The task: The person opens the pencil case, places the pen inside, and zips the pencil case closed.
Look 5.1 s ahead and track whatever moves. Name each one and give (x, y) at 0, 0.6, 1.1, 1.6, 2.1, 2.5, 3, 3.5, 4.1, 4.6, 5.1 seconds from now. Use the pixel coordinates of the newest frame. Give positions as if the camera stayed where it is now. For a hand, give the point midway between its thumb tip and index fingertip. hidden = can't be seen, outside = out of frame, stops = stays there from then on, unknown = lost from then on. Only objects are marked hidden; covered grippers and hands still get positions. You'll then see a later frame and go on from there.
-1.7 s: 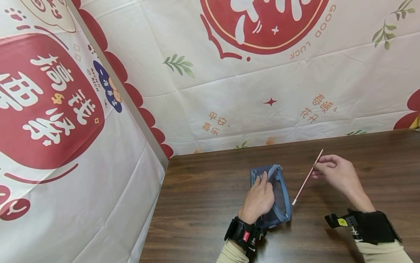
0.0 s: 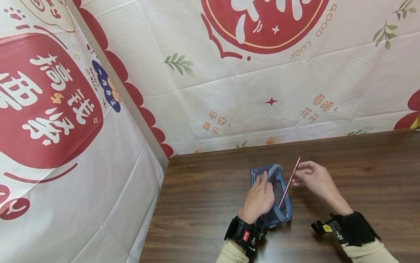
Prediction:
pink pencil-like pen: (289, 183) (283, 187) (279, 187) (277, 188) hidden hidden hidden hidden hidden hidden hidden
right hand: (302, 169) (294, 173) (289, 177) (287, 179) (284, 180) (287, 186) (291, 207) (288, 215) (292, 209) (294, 201) (298, 199)

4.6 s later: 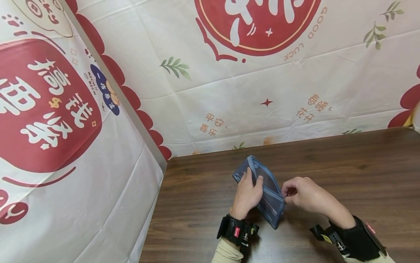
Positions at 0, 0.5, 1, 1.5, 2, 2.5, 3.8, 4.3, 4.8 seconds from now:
blue mesh pencil case: (263, 192) (264, 188) (269, 188) (274, 189) (275, 185) (273, 185) (278, 186) stops
left hand: (261, 170) (250, 169) (244, 170) (248, 172) (250, 176) (251, 180) (255, 181) stops
right hand: (290, 200) (295, 198) (306, 196) (314, 197) (314, 186) (301, 176) (253, 174) (259, 176) (268, 176)

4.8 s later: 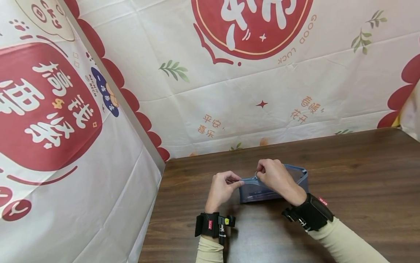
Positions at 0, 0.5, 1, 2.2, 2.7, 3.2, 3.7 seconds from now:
left hand: (250, 182) (247, 181) (243, 180) (239, 180) (239, 177) (238, 175) unknown
right hand: (264, 174) (273, 171) (285, 167) (306, 165) (304, 166) (303, 164) unknown

